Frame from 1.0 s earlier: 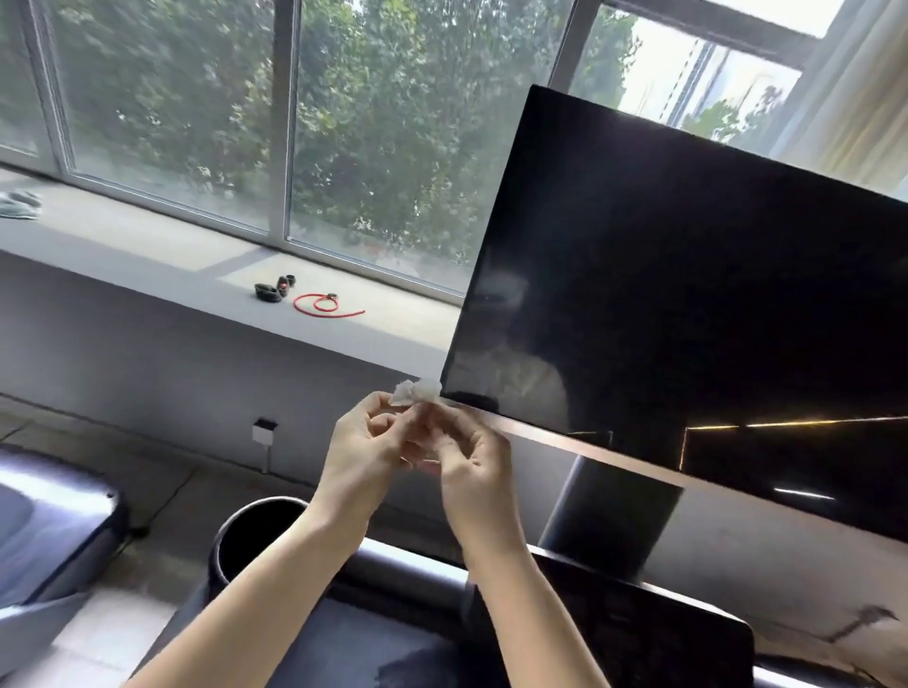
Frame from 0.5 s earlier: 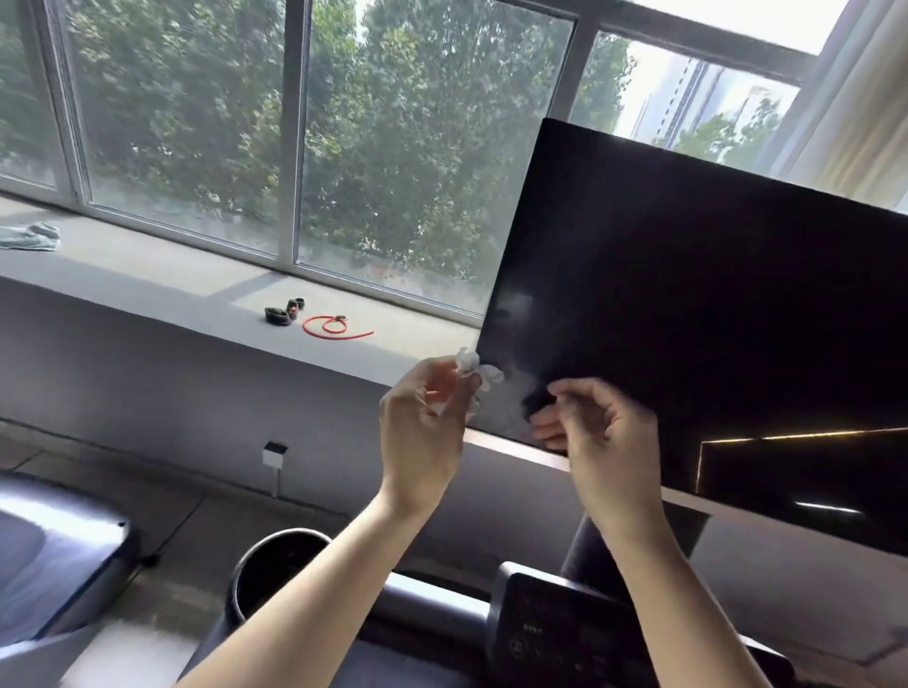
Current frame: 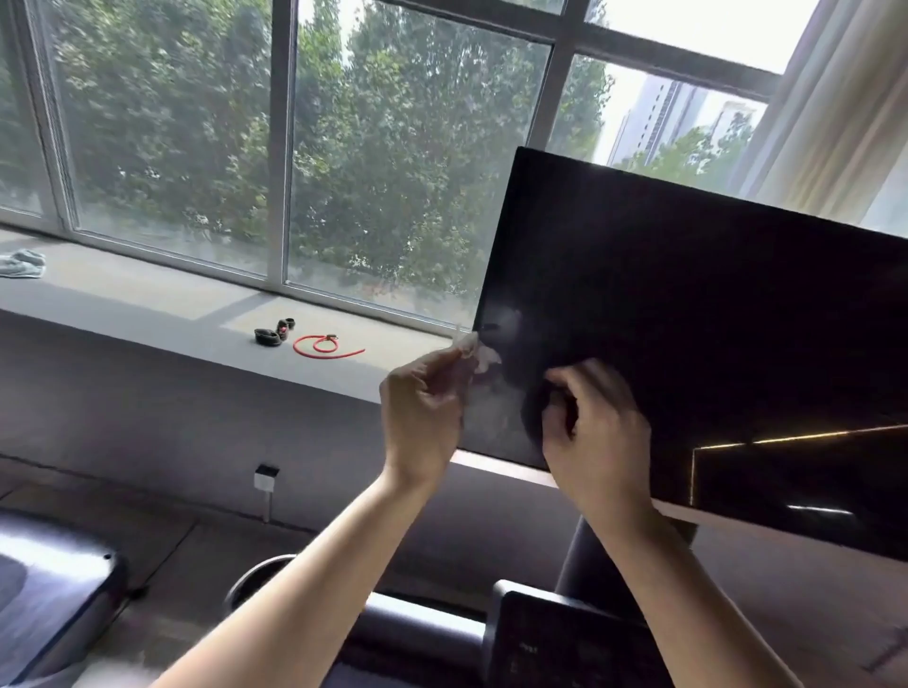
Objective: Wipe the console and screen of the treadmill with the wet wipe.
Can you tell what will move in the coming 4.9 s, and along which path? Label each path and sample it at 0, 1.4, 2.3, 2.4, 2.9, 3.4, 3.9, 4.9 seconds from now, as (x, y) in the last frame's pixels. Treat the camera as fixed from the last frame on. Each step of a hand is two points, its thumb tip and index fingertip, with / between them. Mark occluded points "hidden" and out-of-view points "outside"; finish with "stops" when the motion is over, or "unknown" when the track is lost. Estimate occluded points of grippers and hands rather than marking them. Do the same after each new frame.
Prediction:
white wet wipe: (477, 353) (470, 376) (512, 196) (512, 198) (569, 145) (629, 163) (709, 199) outside
left hand: (474, 354)/(488, 356) (478, 387)/(480, 397) (515, 200)/(503, 209) (514, 203)/(502, 214) (570, 135)/(567, 148) (629, 159)/(618, 165) (708, 192)/(700, 190) outside
right hand: (561, 396)/(552, 383) (621, 199)/(639, 164) (622, 200)/(637, 171) (624, 201)/(639, 172) (622, 194)/(637, 160) (758, 205)/(760, 212) (771, 231)/(765, 214) outside

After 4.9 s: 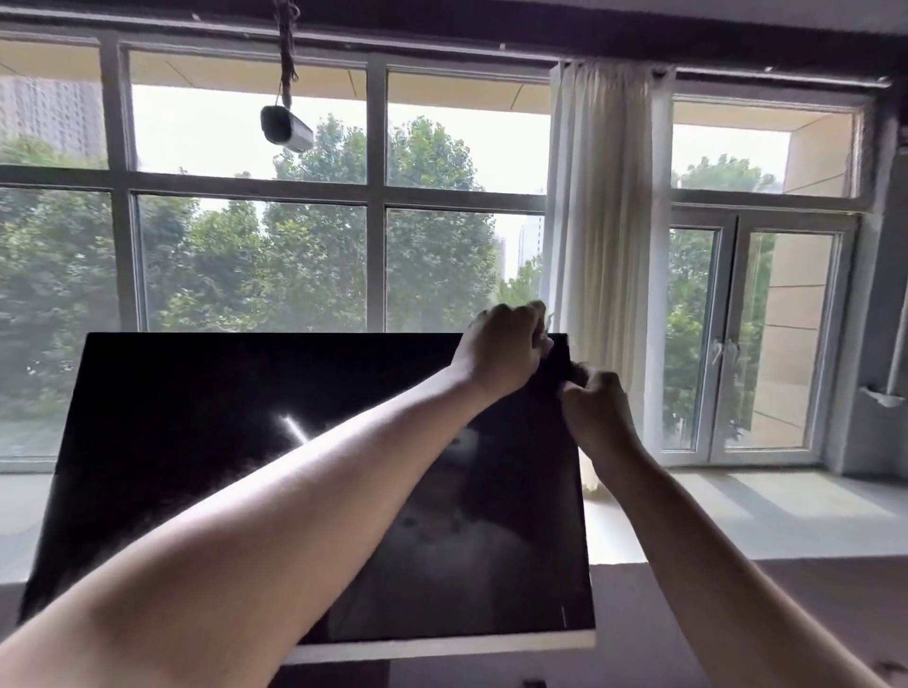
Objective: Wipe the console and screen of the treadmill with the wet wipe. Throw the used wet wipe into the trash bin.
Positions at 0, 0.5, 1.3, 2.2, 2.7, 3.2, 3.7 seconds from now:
white wet wipe: (546, 338) (414, 341) hidden hidden hidden hidden hidden
left hand: (542, 340)/(536, 339) (397, 330)/(407, 337) unknown
right hand: (566, 394)/(552, 393) (557, 394)/(555, 368) unknown

